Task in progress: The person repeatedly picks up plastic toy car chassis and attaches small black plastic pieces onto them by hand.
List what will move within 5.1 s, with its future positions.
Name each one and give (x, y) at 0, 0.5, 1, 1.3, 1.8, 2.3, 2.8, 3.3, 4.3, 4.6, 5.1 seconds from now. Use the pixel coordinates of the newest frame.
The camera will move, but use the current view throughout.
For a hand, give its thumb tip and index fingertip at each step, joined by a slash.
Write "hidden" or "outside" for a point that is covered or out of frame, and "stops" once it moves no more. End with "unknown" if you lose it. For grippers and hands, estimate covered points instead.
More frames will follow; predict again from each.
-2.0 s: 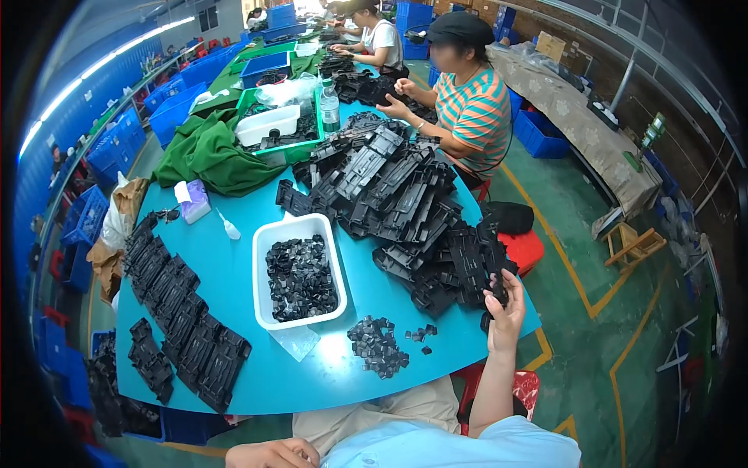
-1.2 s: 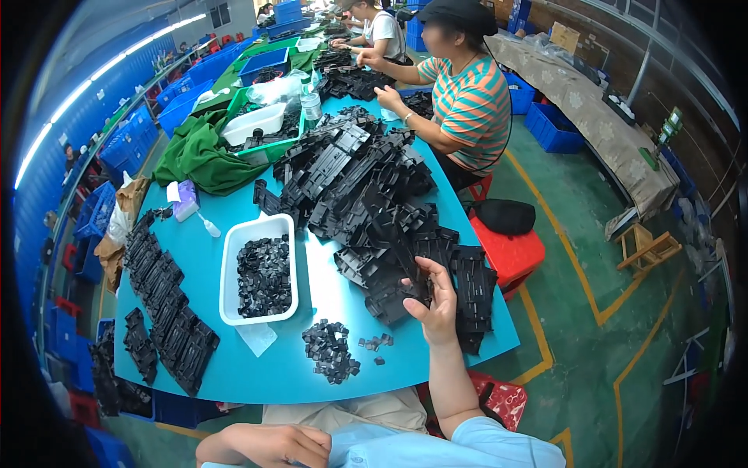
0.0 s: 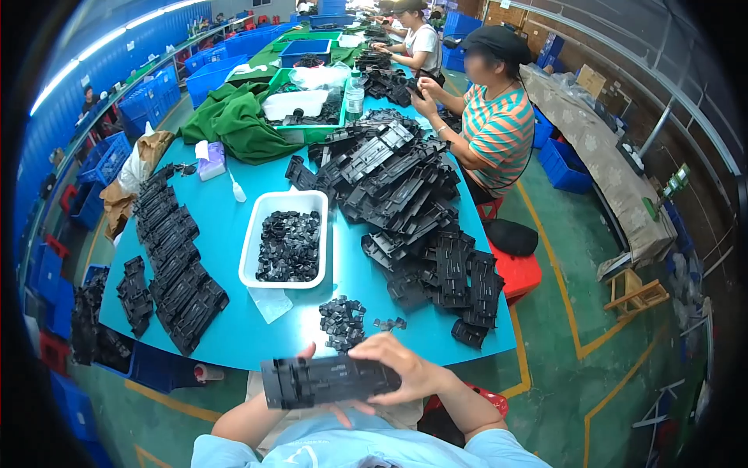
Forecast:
black toy car chassis: (330, 380) (285, 413) (285, 423) (282, 416) (348, 365) (376, 263) (393, 253) (382, 274) (486, 356) (482, 357) (441, 325)
left hand: (306, 341)/(366, 370) (272, 418)/(315, 400) (279, 428)/(311, 406) (287, 423)/(305, 397) (271, 404)/(265, 383) (236, 367)/(233, 368) (238, 419)/(240, 419) (270, 415)/(270, 414) (383, 351)/(384, 341) (388, 359)/(392, 350) (325, 447)/(349, 429)
right hand: (372, 395)/(353, 352) (398, 401)/(409, 390) (409, 445)/(415, 445) (388, 407)/(393, 405) (334, 425)/(332, 364) (364, 326)/(345, 260) (392, 328)/(366, 258) (379, 353)/(350, 276) (450, 408)/(461, 345) (441, 413)/(456, 345) (400, 390)/(408, 310)

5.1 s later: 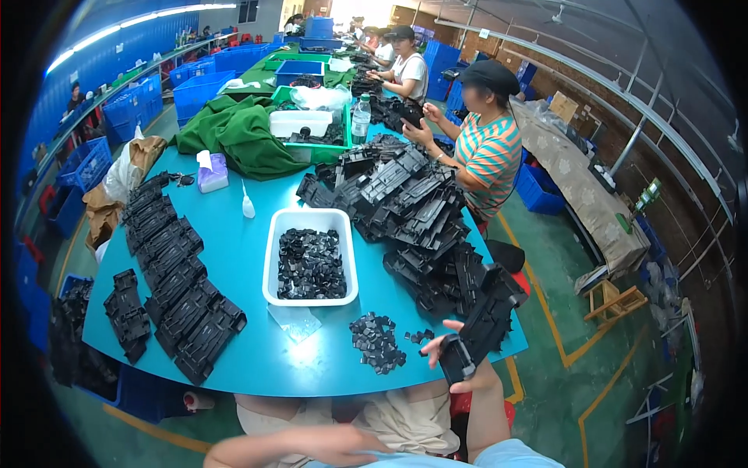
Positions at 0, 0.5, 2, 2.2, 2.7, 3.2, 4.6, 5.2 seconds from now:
black toy car chassis: (482, 328) (483, 332) (301, 384) (264, 374) (258, 371) (257, 366) hidden (259, 364)
left hand: (373, 466)/(392, 444) (379, 172)/(377, 168) (336, 417)/(310, 355) (281, 399)/(279, 346) (228, 372)/(285, 355) (225, 363)/(276, 346) unknown
right hand: (450, 393)/(447, 319) (452, 390)/(452, 323) (329, 430)/(314, 368) (331, 428)/(317, 358) (410, 366)/(398, 352) (403, 357)/(390, 346) (426, 354)/(417, 346) (426, 354)/(416, 345)

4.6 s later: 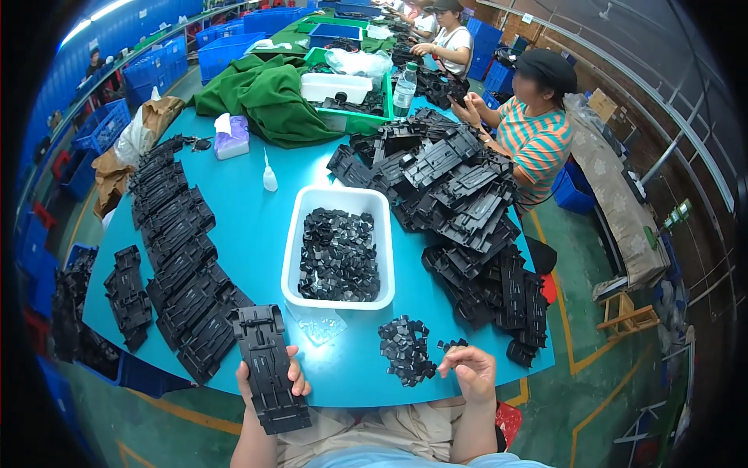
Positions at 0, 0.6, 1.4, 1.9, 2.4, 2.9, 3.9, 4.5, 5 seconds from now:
black toy car chassis: hidden (270, 366) (269, 367) (268, 368) (265, 365) (272, 371) (285, 368) (275, 371) (287, 365)
right hand: (458, 368)/(449, 358) (458, 369)/(448, 357) (450, 359)/(443, 348) (451, 360)/(444, 349) (458, 345)/(455, 337) (425, 332)/(422, 321) (435, 324)/(434, 317) (433, 330)/(427, 320) (355, 394)/(346, 353)

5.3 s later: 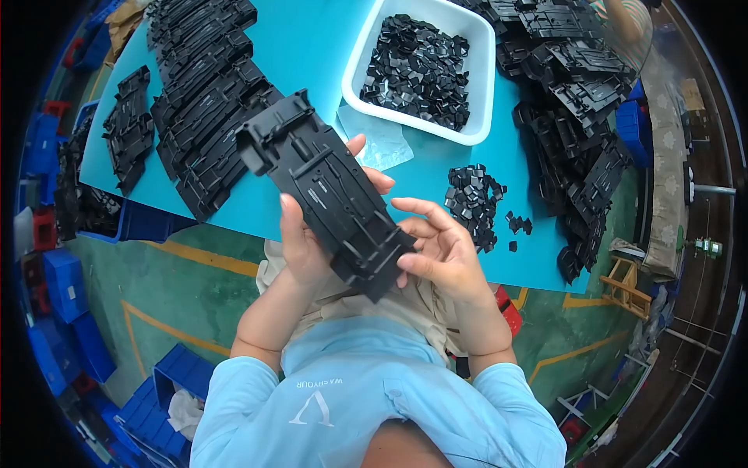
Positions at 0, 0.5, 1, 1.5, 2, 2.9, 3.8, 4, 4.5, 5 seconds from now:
black toy car chassis: (328, 197) (366, 271) (377, 264) (364, 292) (350, 236) (308, 220) (330, 210) stops
small black plastic piece: hidden hidden hidden hidden hidden (473, 174) (417, 169) (407, 162) (394, 151) (391, 151)
left hand: (276, 197)/(354, 141) (359, 239)/(410, 229) (353, 208)/(417, 217) (383, 213)/(423, 259) (261, 227)/(320, 209) (260, 196)/(325, 183) (288, 177)/(354, 178) stops
right hand: (404, 258)/(395, 201) (415, 223)/(403, 190) (441, 210)/(435, 183) (441, 225)/(432, 197) (440, 262)/(430, 259) (480, 178)/(483, 170) (422, 175)/(417, 158) (417, 167)/(411, 151) (405, 156)/(399, 146) (404, 158)/(395, 147)

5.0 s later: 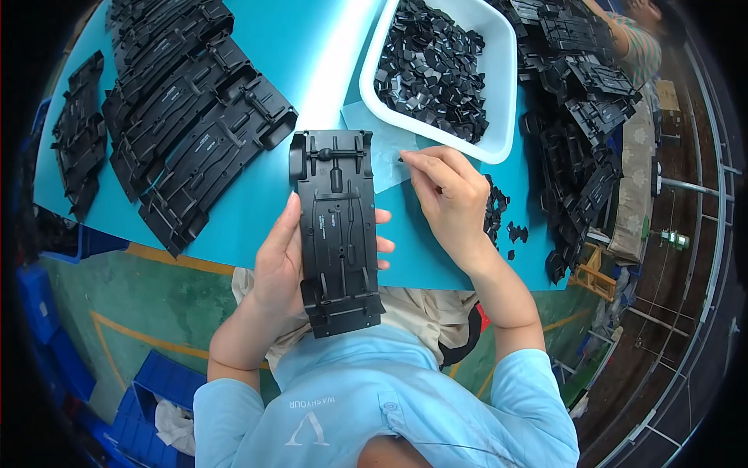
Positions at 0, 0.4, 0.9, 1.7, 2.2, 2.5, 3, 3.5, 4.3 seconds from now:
small black plastic piece: (401, 158) (399, 157) (425, 177) (402, 157) (400, 157) (404, 162) (416, 184) (381, 184) (380, 185)
right hand: (414, 165)/(407, 154) (413, 167)/(405, 154) (431, 181)/(420, 160) (414, 170)/(411, 158) (412, 168)/(402, 152) (417, 171)/(408, 156) (429, 187)/(423, 169) (399, 192)/(390, 178) (398, 194)/(388, 184)

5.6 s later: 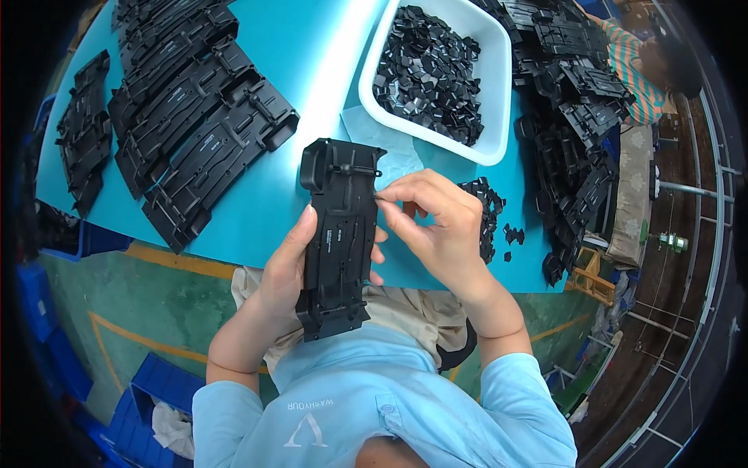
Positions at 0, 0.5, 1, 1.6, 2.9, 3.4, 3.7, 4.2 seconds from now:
black toy car chassis: (340, 238) (323, 237) (326, 237) (322, 233) (327, 228) (298, 245) (296, 262) (302, 269)
small black plastic piece: hidden hidden (479, 178) (478, 167) (473, 155) (470, 188) (467, 210) (461, 249)
white tray of black pieces: (435, 74) (435, 74) (435, 74) (435, 74) (435, 74) (428, 42) (444, 87) (443, 122)
small clear plastic bag: (388, 142) (388, 142) (388, 142) (388, 142) (388, 142) (388, 142) (403, 194) (389, 230)
left hand: (300, 204)/(368, 209) (277, 198)/(353, 206) (279, 197)/(354, 202) (270, 194)/(340, 174) (278, 192)/(348, 177) (238, 220)/(320, 198) (238, 237)/(321, 216) (247, 241)/(323, 225)
right hand: (384, 204)/(385, 195) (485, 188)/(488, 173) (483, 184)/(483, 170) (491, 166)/(482, 163) (480, 151)/(473, 150) (474, 116)/(474, 113) (489, 162)/(484, 161) (479, 238)/(479, 226)

